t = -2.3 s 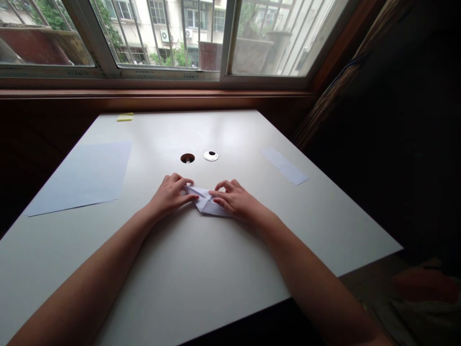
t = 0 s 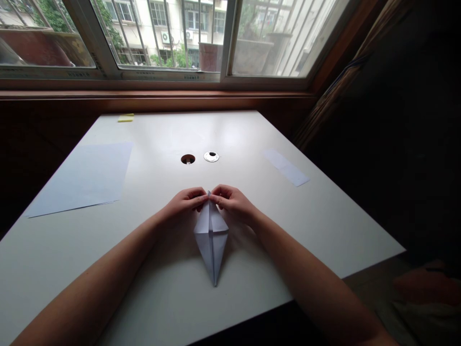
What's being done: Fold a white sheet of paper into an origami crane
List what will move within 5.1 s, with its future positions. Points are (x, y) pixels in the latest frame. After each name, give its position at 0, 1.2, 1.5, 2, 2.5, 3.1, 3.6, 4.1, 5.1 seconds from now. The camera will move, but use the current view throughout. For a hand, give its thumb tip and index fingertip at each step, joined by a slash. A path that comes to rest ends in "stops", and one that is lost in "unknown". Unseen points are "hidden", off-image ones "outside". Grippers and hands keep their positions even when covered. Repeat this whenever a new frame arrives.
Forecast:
folded white origami paper: (211, 233) (189, 239) (189, 240) (188, 239) (185, 240) (198, 206) (192, 205) (191, 205) (198, 203)
left hand: (209, 197)/(205, 205) (210, 199)/(207, 204) (210, 199)/(207, 205) (211, 204)/(210, 207) (211, 204)/(213, 208) (204, 198)/(206, 190) (211, 209)/(219, 203) (211, 209)/(220, 203) (209, 211)/(219, 199)
right hand: (210, 198)/(212, 200) (210, 201)/(213, 207) (209, 201)/(213, 207) (215, 207)/(216, 203) (214, 213)/(214, 213) (225, 203)/(223, 203) (224, 203)/(223, 204) (223, 202)/(225, 202) (226, 200)/(226, 200)

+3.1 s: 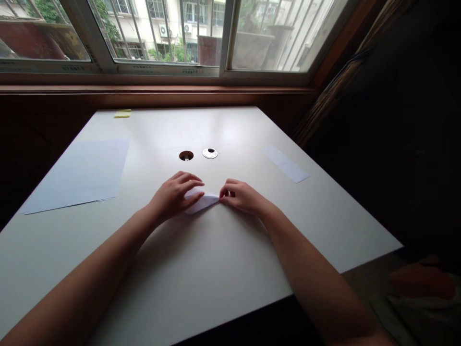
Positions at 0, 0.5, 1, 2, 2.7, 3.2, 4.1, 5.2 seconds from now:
folded white origami paper: (196, 203) (190, 202) (189, 201) (196, 200) (209, 198) (212, 197) (212, 200) (212, 181)
left hand: (201, 194)/(204, 186) (209, 205)/(217, 199) (209, 206)/(218, 199) (207, 208)/(218, 195) (214, 207)/(215, 180) (209, 204)/(212, 188) (213, 204)/(210, 183) (205, 194)/(210, 189)
right hand: (223, 199)/(221, 199) (222, 200)/(221, 200) (222, 198)/(223, 199) (224, 196)/(225, 196) (223, 193)/(217, 187) (220, 194)/(214, 188) (218, 191)/(219, 190) (220, 191)/(219, 190)

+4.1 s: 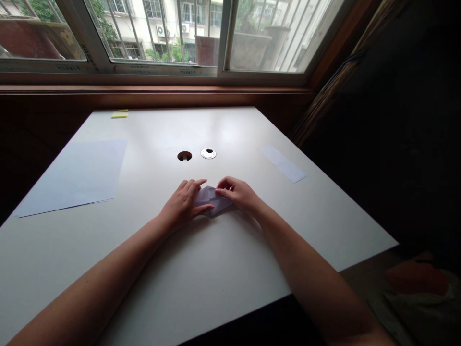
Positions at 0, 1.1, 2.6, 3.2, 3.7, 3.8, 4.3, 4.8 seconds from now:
folded white origami paper: (210, 201) (211, 182) (209, 184) (208, 184) (207, 184) (206, 183) stops
left hand: (212, 205)/(209, 184) (204, 194)/(209, 189) stops

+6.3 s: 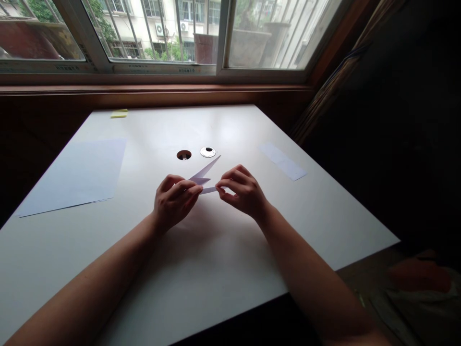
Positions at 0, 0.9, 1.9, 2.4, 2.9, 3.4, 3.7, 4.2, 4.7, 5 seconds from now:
folded white origami paper: (200, 181) (199, 180) (212, 201) (211, 200) (206, 198) (211, 198) (212, 206) (212, 216) (210, 215) (205, 210)
left hand: (197, 192)/(203, 189) (188, 178)/(186, 177) (209, 190)/(205, 174) (210, 190)/(204, 170) (205, 185)/(199, 169) (203, 185)/(203, 178) (201, 184)/(200, 180) (202, 186)/(201, 190) (199, 181)/(201, 187) (192, 177)/(195, 183)
right hand: (222, 188)/(217, 190) (214, 188)/(213, 168) (213, 183)/(218, 188) (211, 183)/(213, 169) (211, 185)/(215, 164) (216, 180)/(216, 179) (212, 184)/(211, 188) (207, 190)/(206, 191) (207, 191)/(207, 193) (209, 192)/(209, 195)

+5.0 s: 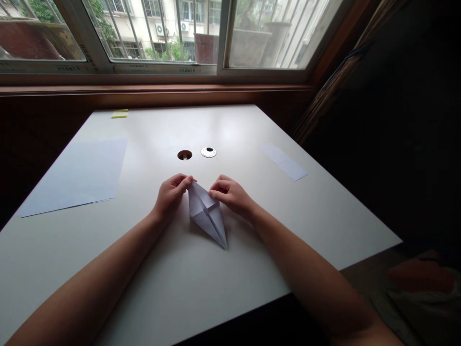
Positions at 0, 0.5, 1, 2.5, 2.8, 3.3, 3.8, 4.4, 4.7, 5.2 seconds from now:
folded white origami paper: (206, 210) (198, 201) (198, 199) (205, 199) (207, 194) (205, 185) (204, 185) (199, 179) (193, 177) (205, 185)
left hand: (193, 177)/(196, 183) (181, 172)/(185, 177) (185, 176)/(178, 166) (198, 184)/(201, 183) (201, 189)/(202, 187) (204, 194)/(207, 191) (200, 191)/(204, 191) (193, 183)/(195, 183) (187, 180)/(188, 178) (197, 184)/(192, 170)
right hand: (210, 193)/(210, 196) (211, 188)/(209, 189) (210, 198)/(208, 186) (214, 192)/(214, 194) (220, 188)/(217, 188) (215, 193)/(212, 193) (220, 190)/(217, 192) (235, 180)/(232, 181) (242, 173)/(239, 169) (225, 182)/(224, 183)

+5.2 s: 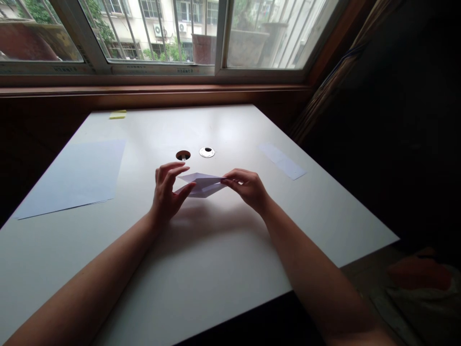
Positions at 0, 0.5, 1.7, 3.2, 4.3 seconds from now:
folded white origami paper: (202, 185) (206, 184) (208, 195) (209, 197) (203, 185)
left hand: (195, 184)/(190, 170) (194, 183)/(191, 170) (205, 190)/(201, 169) (203, 204)/(211, 190) (193, 187)/(194, 186)
right hand: (223, 181)/(222, 182) (227, 175)/(226, 176) (212, 191)/(217, 164) (207, 200)/(209, 179) (210, 190)/(207, 171)

